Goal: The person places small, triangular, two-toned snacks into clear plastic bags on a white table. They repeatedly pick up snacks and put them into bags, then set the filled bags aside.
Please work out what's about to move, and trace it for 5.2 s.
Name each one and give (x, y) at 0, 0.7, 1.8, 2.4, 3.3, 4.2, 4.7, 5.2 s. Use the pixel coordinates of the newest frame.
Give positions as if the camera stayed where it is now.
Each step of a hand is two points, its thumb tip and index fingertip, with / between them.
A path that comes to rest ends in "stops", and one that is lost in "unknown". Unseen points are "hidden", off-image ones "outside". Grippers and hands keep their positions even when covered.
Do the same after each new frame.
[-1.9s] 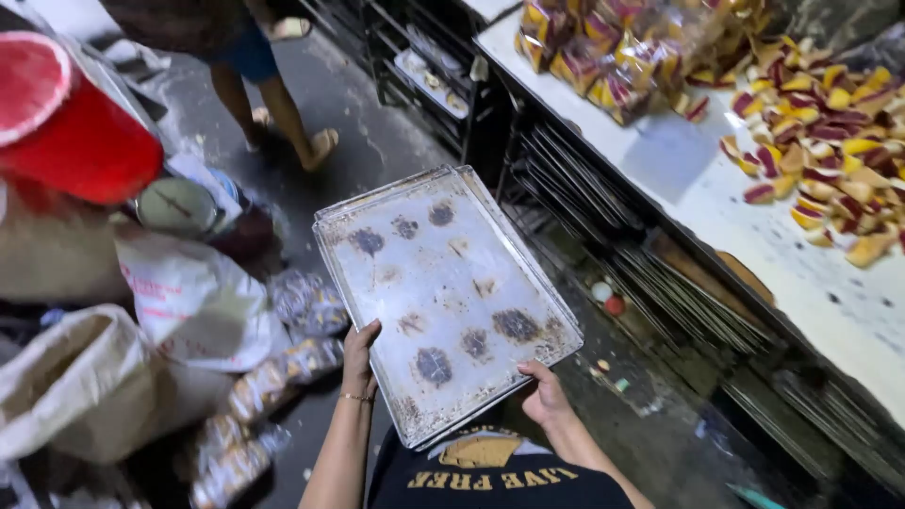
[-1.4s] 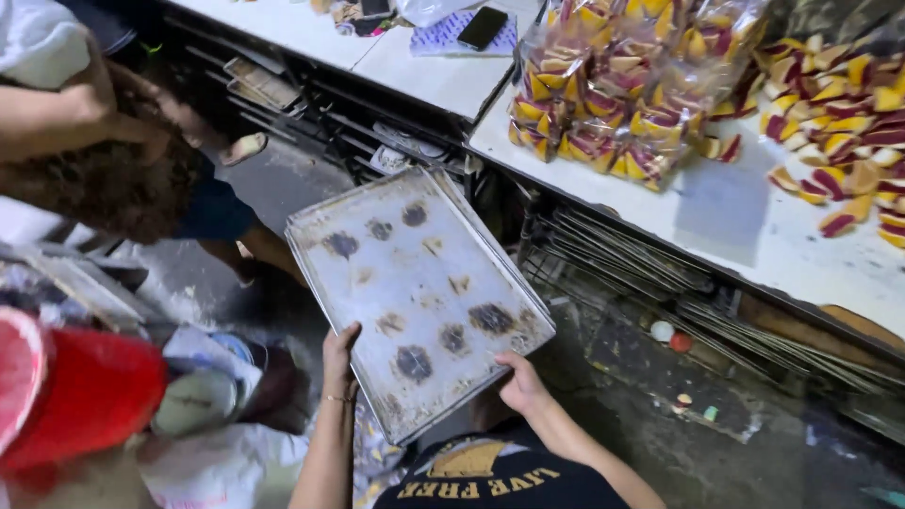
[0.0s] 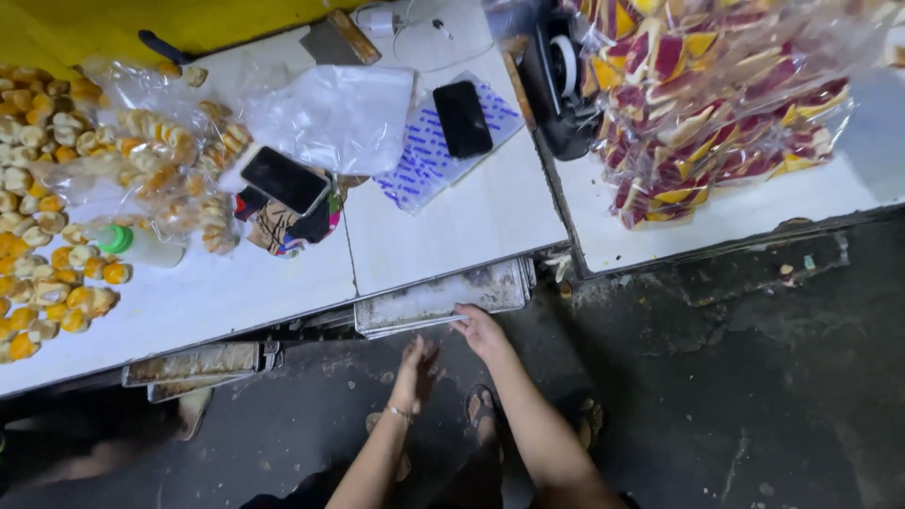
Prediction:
stack of empty clear bags: (880, 158) (880, 158) (880, 158) (861, 103) outside outside stops
triangular two-toned snack: hidden hidden outside outside outside outside (867, 88) (889, 81)
left hand: (422, 330)/(416, 338) (413, 300)/(420, 307) (654, 404)/(624, 382) (891, 175)/(899, 141) outside outside outside outside
right hand: (457, 305)/(458, 302) (487, 346)/(511, 368) outside (856, 101)/(869, 99) outside outside (891, 71)/(887, 63) (865, 36)/(856, 33)

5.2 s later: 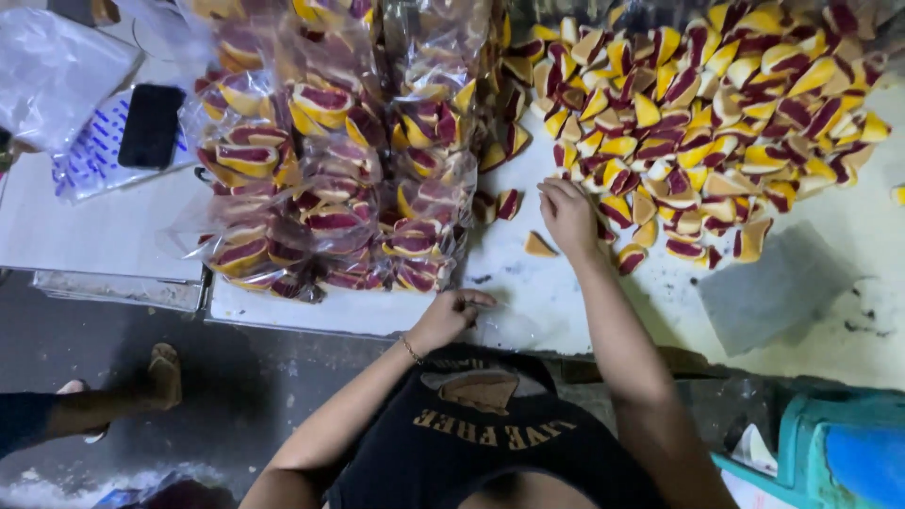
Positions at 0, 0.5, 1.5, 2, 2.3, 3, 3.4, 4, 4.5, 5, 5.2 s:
small clear plastic bag: (498, 320) (526, 330) (592, 318) (549, 316) (516, 282) (513, 333) (502, 342) (507, 308) (498, 286) (501, 289) (512, 305)
triangular two-toned snack: (539, 245) (539, 245) (556, 312) (529, 334) (497, 311) (498, 369) (494, 380) (487, 342) (475, 314) (486, 322) (499, 340)
triangular two-toned snack: (582, 221) (560, 211) (599, 311) (558, 332) (514, 297) (512, 357) (509, 369) (502, 330) (490, 305) (500, 312) (516, 332)
triangular two-toned snack: (631, 259) (631, 259) (631, 259) (631, 259) (631, 259) (631, 259) (631, 259) (541, 222) (539, 192) (555, 215) (532, 228)
triangular two-toned snack: hidden hidden (646, 233) (646, 233) (643, 247) (636, 278) (616, 295) (565, 227) (557, 199) (580, 214) (559, 240)
left hand: (475, 309)/(499, 301) (493, 330)/(513, 314) (628, 335)/(637, 330) (559, 298)/(551, 310) (517, 262)/(514, 271) (494, 324)/(495, 330) (486, 340)/(489, 343) (492, 294)/(493, 299) (494, 267)/(492, 273) (488, 278)/(490, 282) (498, 294)/(501, 297)
right hand: (542, 194)/(538, 188) (557, 199)/(561, 190) (578, 321)/(573, 310) (544, 344)/(557, 330) (608, 208)/(650, 185) (617, 274)/(640, 265) (614, 300)/(611, 286) (554, 233)/(549, 215) (541, 201)/(544, 179) (569, 221)/(581, 202) (550, 248)/(550, 230)

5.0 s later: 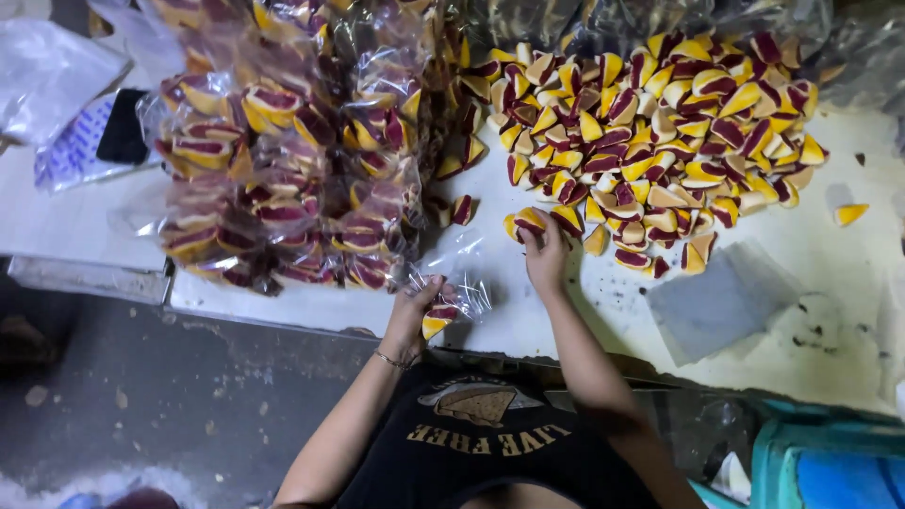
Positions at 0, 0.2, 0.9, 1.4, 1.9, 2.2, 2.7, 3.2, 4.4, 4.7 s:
small clear plastic bag: (450, 290) (458, 303) (541, 335) (454, 311) (460, 304) (478, 303) (483, 328) (493, 315) (451, 299) (450, 300)
triangular two-toned snack: (436, 322) (448, 341) (531, 369) (438, 338) (436, 328) (456, 334) (479, 367) (492, 351) (436, 329) (432, 327)
triangular two-toned snack: (444, 310) (455, 327) hidden hidden hidden hidden hidden hidden hidden hidden
triangular two-toned snack: (518, 226) (498, 242) (527, 317) (433, 294) (435, 285) (446, 292) (453, 330) (466, 316) (427, 285) (422, 284)
triangular two-toned snack: (532, 222) (510, 245) (536, 316) (431, 285) (435, 275) (444, 283) (450, 322) (461, 310) (422, 277) (420, 277)
triangular two-toned snack: (563, 241) (563, 241) (563, 241) (558, 239) (553, 259) (553, 259) (546, 263) (534, 287) stops
triangular two-toned snack: (595, 240) (595, 240) (595, 240) (595, 240) (590, 247) (571, 251) (558, 253) (550, 259) (541, 250) (578, 279)
left hand: (437, 277)/(441, 283) (445, 294)/(450, 298) (563, 338)/(547, 311) (453, 300)/(452, 293) (452, 290)/(453, 282) (464, 295)/(460, 291) (470, 322)/(466, 313) (492, 319)/(480, 299) (451, 297)/(445, 274) (442, 292)/(435, 272)
right hand: (520, 227)/(531, 210) (500, 253)/(500, 235) (541, 336)/(547, 320) (557, 243)/(560, 238) (591, 251)/(587, 240) (575, 256)/(575, 248) (548, 269)/(550, 260) (573, 266)/(572, 254) (535, 258)/(547, 234) (585, 297)/(575, 287)

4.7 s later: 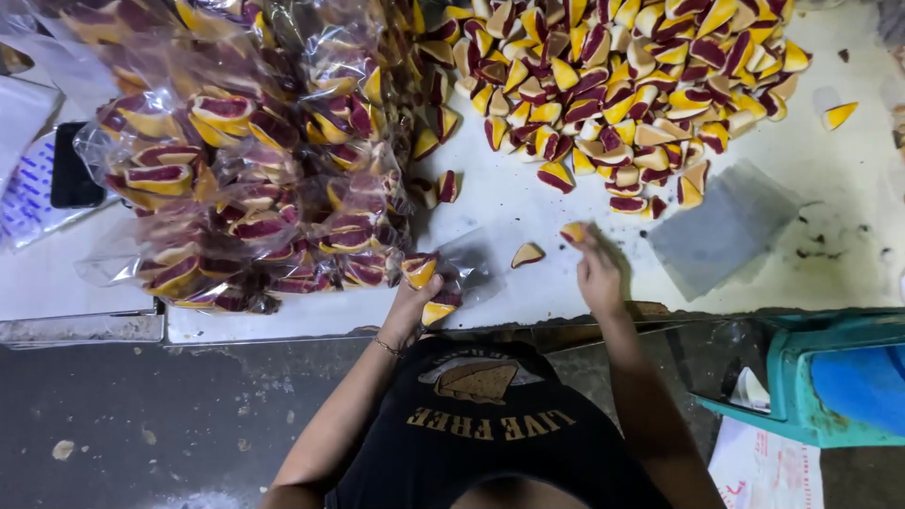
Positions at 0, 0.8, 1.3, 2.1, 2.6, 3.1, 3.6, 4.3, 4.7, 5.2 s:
small clear plastic bag: (450, 280) (476, 287) (514, 277) (361, 167) (350, 170) stops
small clear plastic bag: hidden hidden hidden hidden hidden hidden (718, 251) (490, 299) (468, 320) (482, 293)
triangular two-toned snack: (437, 311) (479, 328) (537, 309) hidden hidden hidden hidden hidden hidden hidden
triangular two-toned snack: (419, 270) (448, 297) (504, 280) hidden hidden hidden hidden hidden hidden hidden
triangular two-toned snack: (414, 263) (442, 292) (498, 272) hidden hidden hidden hidden hidden hidden hidden
triangular two-toned snack: (574, 233) (545, 242) (543, 263) hidden hidden hidden hidden hidden hidden hidden
triangular two-toned snack: hidden hidden hidden hidden hidden (554, 181) (554, 181) (554, 181) (497, 210) (505, 211)
left hand: (440, 274)/(429, 255) (464, 295)/(449, 278) (548, 279)/(501, 258) (388, 268)/(354, 238) (372, 220)/(349, 196) (684, 294)/(684, 282) (710, 254)/(694, 256) (470, 294)/(472, 287) (431, 313)/(452, 301) (460, 282)/(473, 270)
right hand: (584, 250)/(573, 243) (534, 254)/(548, 228) (542, 280)/(540, 253) (400, 145)/(392, 142) (486, 207)/(496, 178) (736, 329)/(734, 321) (705, 277)/(717, 215) (543, 228)/(547, 204) (491, 214)/(496, 204) (489, 209)/(499, 192)

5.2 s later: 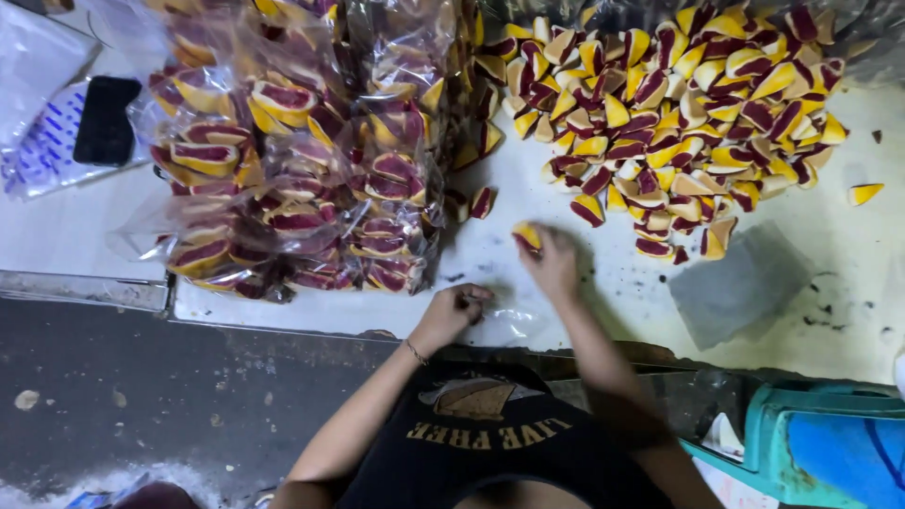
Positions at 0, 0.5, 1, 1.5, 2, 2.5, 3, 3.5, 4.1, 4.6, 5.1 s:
small clear plastic bag: (501, 320) (595, 315) (549, 346) (465, 331) (456, 312) (483, 295) (555, 328) (465, 314) (464, 292) (471, 304) (538, 311)
triangular two-toned snack: (527, 236) (523, 292) (517, 352) (449, 355) (440, 332) (460, 325) (533, 339) (454, 343) (447, 320) (456, 335) (519, 321)
triangular two-toned snack: hidden hidden hidden (535, 232) (527, 248) (555, 244) (524, 302) (430, 308) (434, 280) (434, 299) (502, 291)
triangular two-toned snack: hidden hidden hidden hidden (560, 166) (560, 166) (560, 166) (535, 223) (522, 226) (520, 224) (551, 293)
triangular two-toned snack: (587, 209) (587, 209) (587, 209) (587, 209) (549, 198) (588, 217) stops
left hand: (481, 306)/(494, 296) (607, 314)/(612, 298) (544, 324)/(539, 320) (454, 323)/(455, 325) (453, 291)/(452, 297) (473, 280)/(472, 280) (568, 313)/(548, 293) (464, 305)/(451, 299) (467, 282)/(451, 275) (469, 298)/(451, 286) (544, 299)/(514, 278)
right hand: (517, 235)/(531, 221) (552, 309)/(545, 291) (560, 368)/(549, 343) (547, 243)/(548, 246) (548, 215)/(554, 196) (540, 267)/(559, 241) (563, 302)/(555, 283) (539, 235)/(536, 215) (524, 238)/(520, 231) (522, 228)/(530, 216) (562, 309)/(561, 280)

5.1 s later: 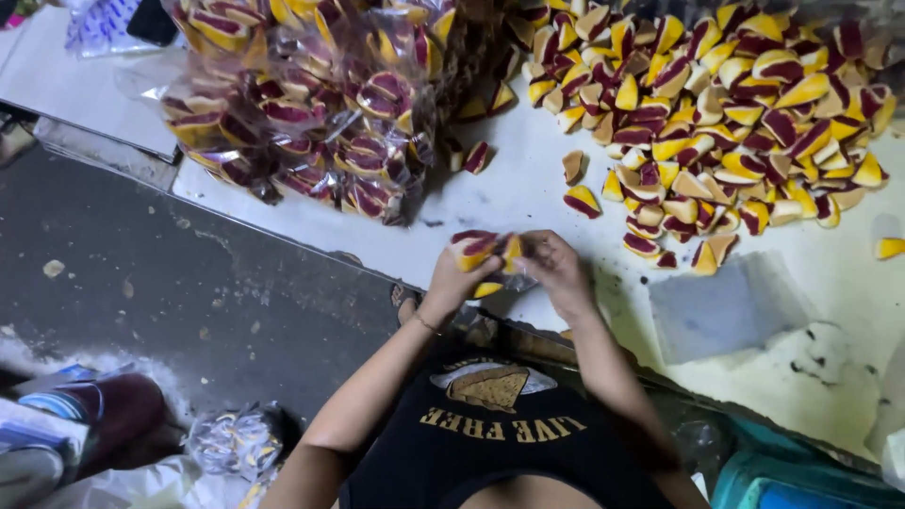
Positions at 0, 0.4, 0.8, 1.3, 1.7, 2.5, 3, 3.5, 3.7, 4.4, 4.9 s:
small clear plastic bag: (492, 262) (464, 255) (354, 142) (358, 130) stops
small clear plastic bag: hidden hidden hidden hidden hidden (672, 316) (461, 268) (517, 245) (528, 270) (417, 273) (396, 272)
triangular two-toned snack: (474, 250) (446, 248) hidden hidden hidden hidden hidden hidden hidden hidden hidden
triangular two-toned snack: (513, 253) (458, 251) hidden hidden hidden hidden hidden hidden hidden hidden hidden
triangular two-toned snack: (581, 201) (581, 201) (581, 201) (581, 201) (581, 201) (581, 201) (579, 206) (519, 236) (494, 248) (404, 294) (381, 294)
triangular two-toned snack: (573, 167) (573, 167) (573, 167) (573, 167) (573, 167) (573, 167) (573, 167) (517, 207) (496, 224) (420, 279) (404, 285)
triangular two-toned snack: (478, 157) (478, 157) (478, 157) (478, 157) (478, 157) (478, 157) (478, 157) (478, 157) (478, 157) (456, 153) (484, 156)
left hand: (504, 256)/(485, 235) (472, 250)/(474, 232) (349, 187)/(334, 178) (345, 155)/(337, 156) (514, 237)/(521, 230) (669, 320)/(685, 314) (444, 250)/(464, 239) (524, 245)/(541, 223) (528, 265)/(521, 232) (409, 260)/(407, 264) (382, 257)/(376, 269)
right hand: (513, 263)/(522, 236) (499, 288)/(483, 272) (395, 128)/(382, 133) (409, 160)/(421, 132) (581, 315)/(582, 302) (693, 278)/(692, 272) (567, 201)/(584, 182) (498, 251)/(501, 247) (498, 268)/(503, 242) (463, 184)/(467, 175) (490, 109)/(502, 91)

